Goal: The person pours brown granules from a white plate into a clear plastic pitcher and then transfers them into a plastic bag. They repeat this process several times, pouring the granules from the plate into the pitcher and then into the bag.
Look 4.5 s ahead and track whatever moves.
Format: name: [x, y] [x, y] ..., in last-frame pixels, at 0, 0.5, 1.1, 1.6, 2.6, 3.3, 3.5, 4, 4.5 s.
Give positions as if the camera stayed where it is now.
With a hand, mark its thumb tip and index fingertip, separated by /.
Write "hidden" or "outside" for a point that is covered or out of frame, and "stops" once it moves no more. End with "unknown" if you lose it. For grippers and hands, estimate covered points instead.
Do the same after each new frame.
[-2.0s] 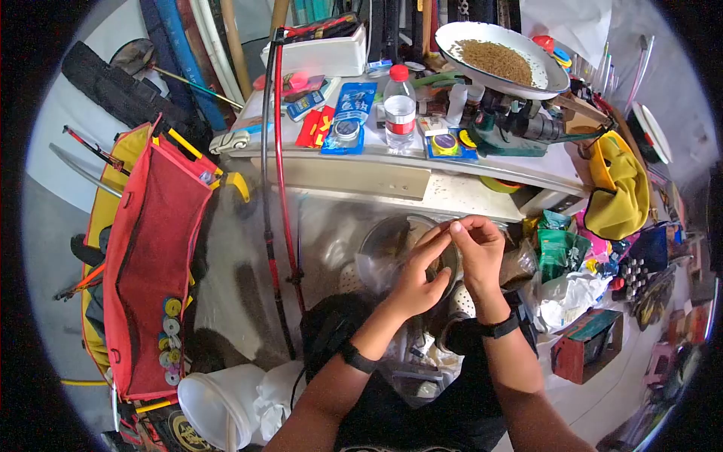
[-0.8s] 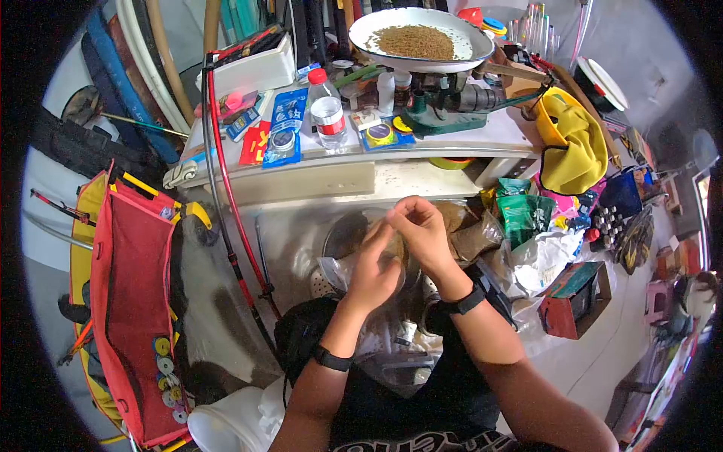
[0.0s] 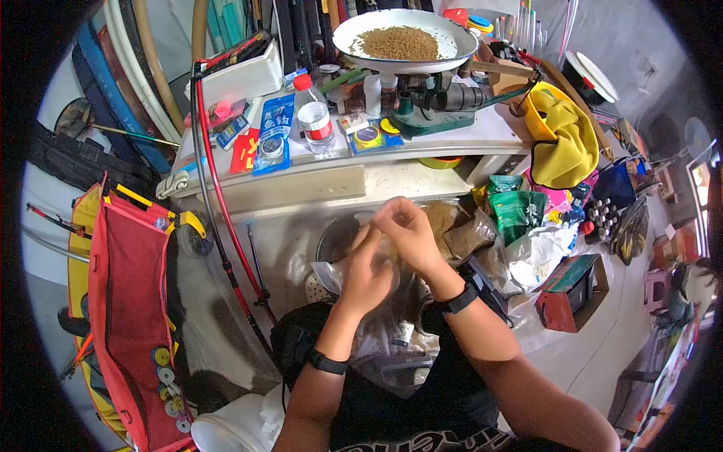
left hand: [388, 261]/[381, 219] [387, 262]/[383, 220] [386, 261]/[386, 219] [390, 262]/[387, 217] [393, 272]/[400, 239] [388, 276]/[395, 247] [387, 276]/[393, 249] [389, 279]/[394, 253] [389, 278]/[394, 255]
right hand: [376, 216]/[380, 216] [377, 216]/[379, 216] [377, 216]/[380, 217] [380, 215]/[383, 213] [455, 96]/[460, 58] [464, 85]/[471, 57] [476, 83]/[481, 60] [489, 81]/[503, 67] [490, 82]/[494, 63]

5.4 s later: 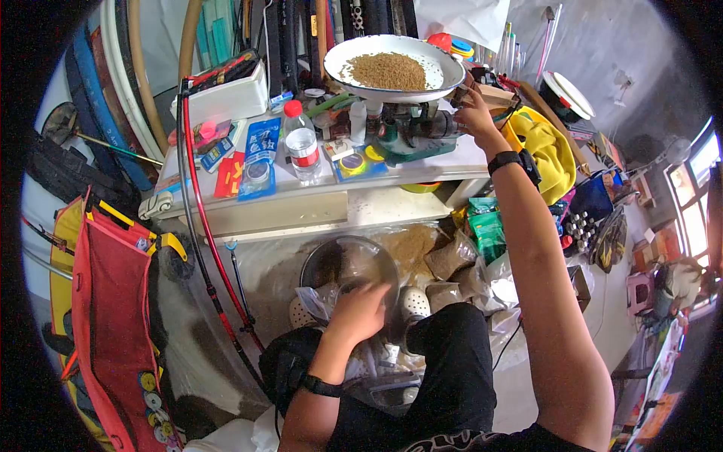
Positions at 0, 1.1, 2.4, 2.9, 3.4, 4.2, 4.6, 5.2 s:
white enamel plate: [394, 68] [394, 68] [394, 68] [396, 68] [421, 30] [430, 241] [410, 237] [429, 230]
clear plastic pitcher: [366, 271] hidden [356, 276] [347, 280] [341, 285] [338, 295] [357, 308] [358, 303]
right hand: [456, 113]/[466, 89] [446, 112]/[455, 88] [409, 205]/[404, 203] [441, 76]/[429, 94] [475, 69]/[460, 72] [479, 287]/[469, 275] [465, 285]/[454, 270] [477, 278]/[466, 261]

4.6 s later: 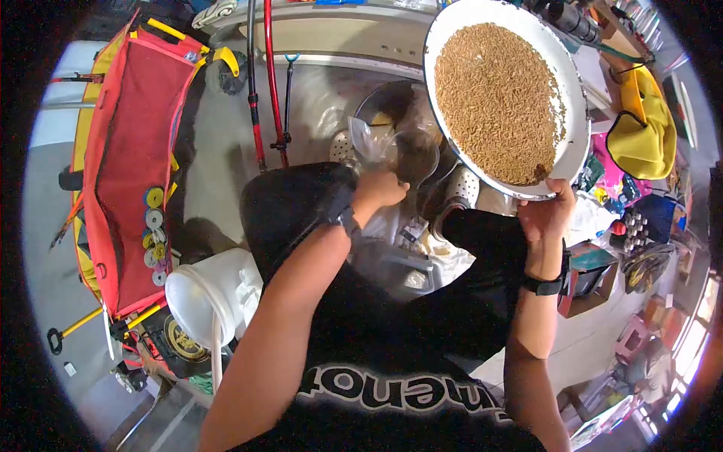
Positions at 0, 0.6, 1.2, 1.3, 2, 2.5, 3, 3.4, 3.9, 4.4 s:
white enamel plate: [506, 96] [529, 102] [534, 100] [536, 100] [552, 106] [549, 100] stops
clear plastic pitcher: [409, 156] [410, 156] [417, 106] [415, 100] [455, 100] [456, 102] stops
left hand: [407, 185]/[391, 187] [419, 192]/[417, 196] [415, 158]/[415, 160] [410, 155]/[408, 160] [430, 155]/[423, 163] [432, 156]/[424, 163] stops
right hand: [550, 178]/[543, 156] [564, 180]/[558, 155] [558, 172]/[550, 154] [554, 172]/[548, 156] [547, 172]/[557, 156] [543, 169]/[559, 149] [542, 167]/[560, 148] [544, 166]/[557, 148] stops

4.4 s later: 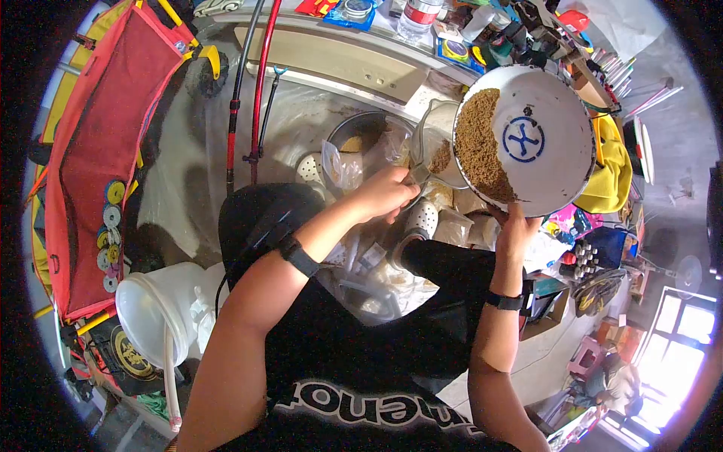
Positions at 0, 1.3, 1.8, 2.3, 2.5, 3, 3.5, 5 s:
white enamel plate: [524, 140] [524, 137] [524, 136] [524, 136] [523, 136] [522, 134] [517, 131] [606, 42]
right hand: [515, 198]/[529, 187] [514, 199]/[532, 187] [514, 201]/[530, 188] [514, 202]/[530, 188] [511, 203]/[532, 189] [512, 202]/[531, 189] [510, 201]/[527, 191] [609, 114]/[602, 100]

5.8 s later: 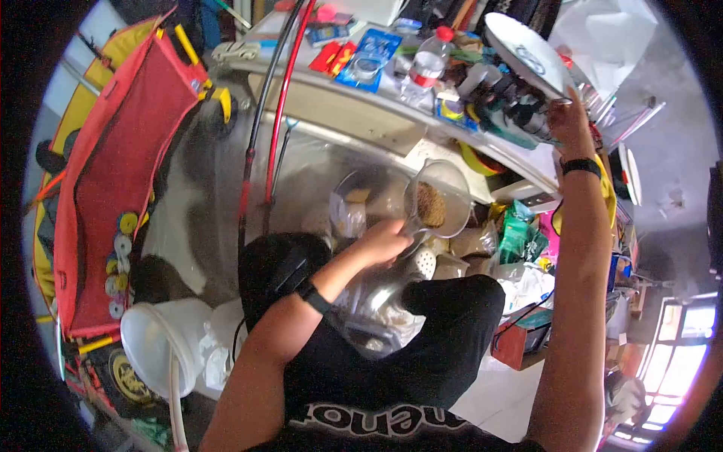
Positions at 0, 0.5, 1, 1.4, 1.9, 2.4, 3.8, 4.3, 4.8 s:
clear plastic pitcher: [438, 199] [444, 202] [480, 191] [509, 187] [518, 188] [512, 185] [460, 178] [447, 177] [438, 179]
small clear plastic bag: [347, 216] [347, 216] [347, 216] [354, 217] [352, 217] [357, 218] [399, 213] stops
left hand: [412, 239]/[403, 244] [421, 245]/[414, 249] [443, 249]/[444, 252] [346, 223]/[340, 216] [348, 214]/[335, 209] [352, 220]/[350, 215] [390, 190]/[393, 191] stops
right hand: [569, 87]/[556, 92] [446, 262]/[441, 274] [455, 224]/[444, 222] [482, 220]/[474, 219] [499, 222]/[492, 220] [493, 221]/[484, 219] [455, 237]/[456, 245] [449, 236]/[455, 240] [444, 236]/[448, 235]

